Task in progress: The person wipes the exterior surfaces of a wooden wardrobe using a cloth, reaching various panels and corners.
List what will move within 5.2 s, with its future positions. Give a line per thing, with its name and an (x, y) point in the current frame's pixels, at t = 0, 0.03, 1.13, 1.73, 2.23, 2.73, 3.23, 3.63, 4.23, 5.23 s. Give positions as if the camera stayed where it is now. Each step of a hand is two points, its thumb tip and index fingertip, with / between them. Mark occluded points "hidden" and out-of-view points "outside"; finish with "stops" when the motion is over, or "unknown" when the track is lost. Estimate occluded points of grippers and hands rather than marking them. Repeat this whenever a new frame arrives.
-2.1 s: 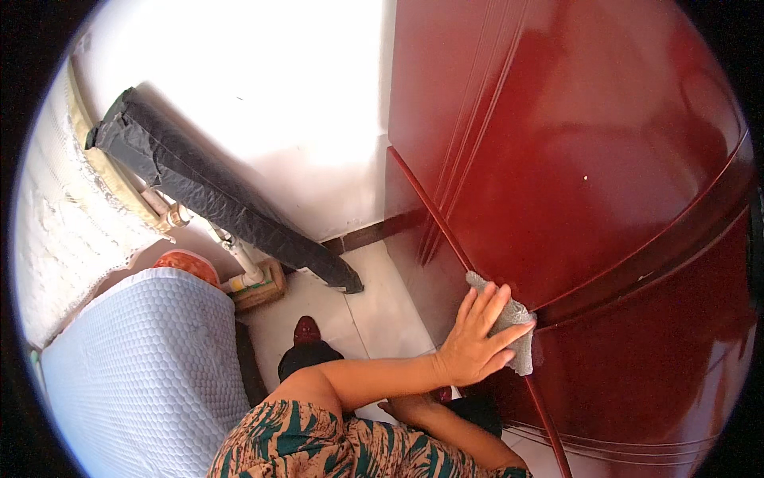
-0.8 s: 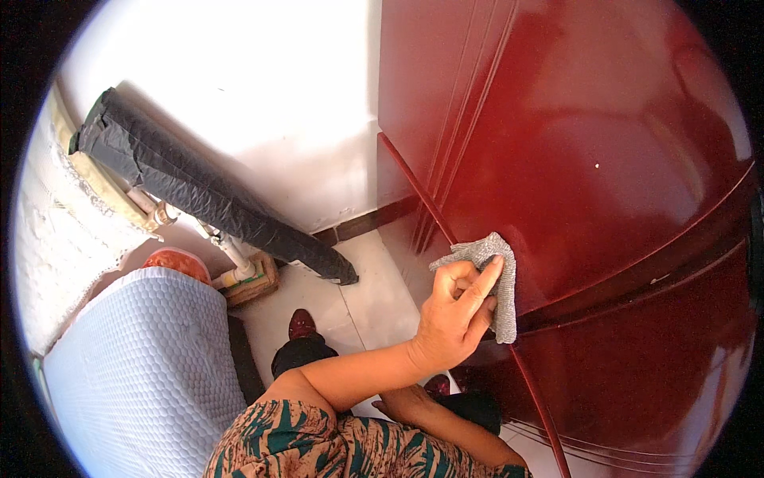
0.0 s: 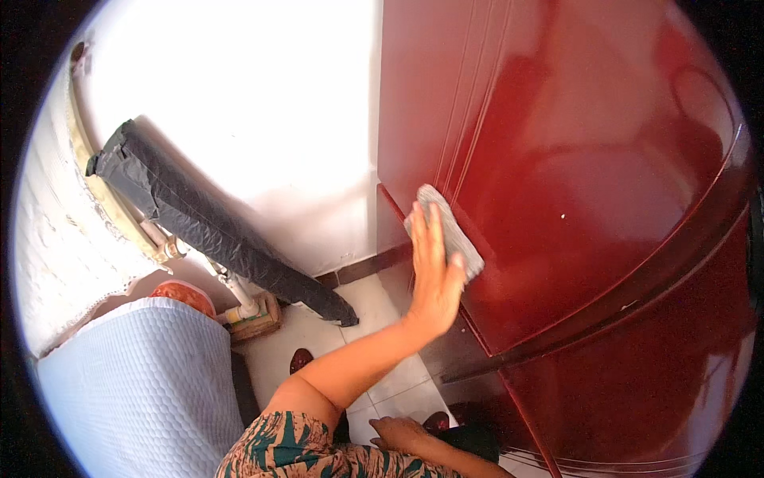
gray cleaning cloth: (450, 235) (440, 223) (577, 259) (406, 195) (474, 306) (442, 280) (437, 335) (423, 388) (412, 447) outside
left hand: (467, 263)/(436, 213) (456, 245)/(425, 200) (558, 330)/(596, 270) (400, 184)/(391, 174) (478, 332)/(480, 300) (444, 290)/(434, 256) (428, 335)/(430, 310) (420, 379)/(426, 359) (311, 442)/(322, 422) (207, 477)/(212, 470)
right hand: (372, 441)/(375, 426) (371, 440)/(376, 427) (374, 433)/(381, 422) (374, 434)/(377, 420) (375, 430)/(382, 421) (370, 431)/(377, 421) (371, 423)/(376, 409) (413, 444)/(418, 417) (416, 449)/(422, 430) outside

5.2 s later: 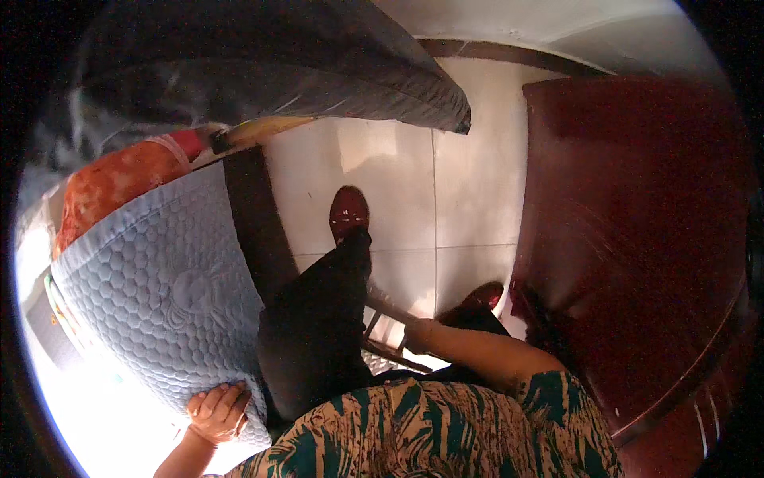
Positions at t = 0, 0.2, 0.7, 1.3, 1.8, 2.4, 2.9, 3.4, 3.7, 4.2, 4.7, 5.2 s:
gray cleaning cloth: (429, 384) (423, 382) (408, 396) (422, 341) hidden hidden hidden hidden (329, 477) (297, 459) (291, 472) (326, 457)
small wooden folding stool with woven seat: (386, 337) (387, 352) (375, 353) (393, 298) (348, 268) (381, 285) stops
left hand: (244, 412)/(245, 396) (245, 412)/(243, 396) (241, 415)/(236, 397) (232, 417)/(237, 408) (234, 415)/(237, 406) (267, 393)/(264, 372) outside/(486, 473) outside/(508, 476) outside/(497, 469) outside/(468, 470) (462, 436)/(466, 412) (411, 294)/(416, 287)
right hand: (404, 346)/(408, 339) (399, 368)/(399, 353) (389, 376)/(381, 346) (418, 308)/(419, 291) (382, 303)/(370, 256) outside/(439, 473) (432, 461)/(442, 451) (384, 449)/(383, 445) outside/(347, 476) (307, 465)/(302, 457) (300, 473)/(299, 467) (332, 455)/(334, 450)

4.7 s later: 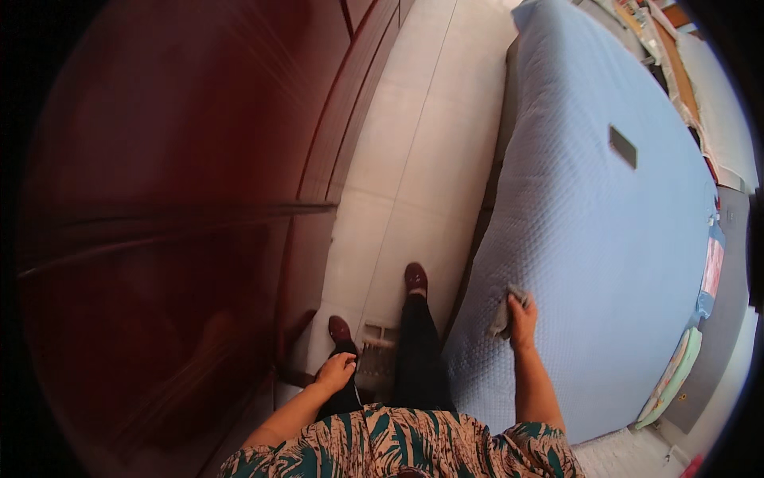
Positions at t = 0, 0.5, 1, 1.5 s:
gray cleaning cloth: (506, 312) (481, 283) (488, 276) (493, 276)
small wooden folding stool with woven seat: (378, 356) (378, 356) (387, 357) (380, 333)
left hand: (354, 364)/(353, 357) (372, 359)/(372, 346) (385, 362)/(388, 355) (390, 318)/(390, 318)
right hand: (508, 298)/(508, 294) (477, 278)/(478, 271) (488, 265)/(501, 258) (494, 261)/(505, 251)

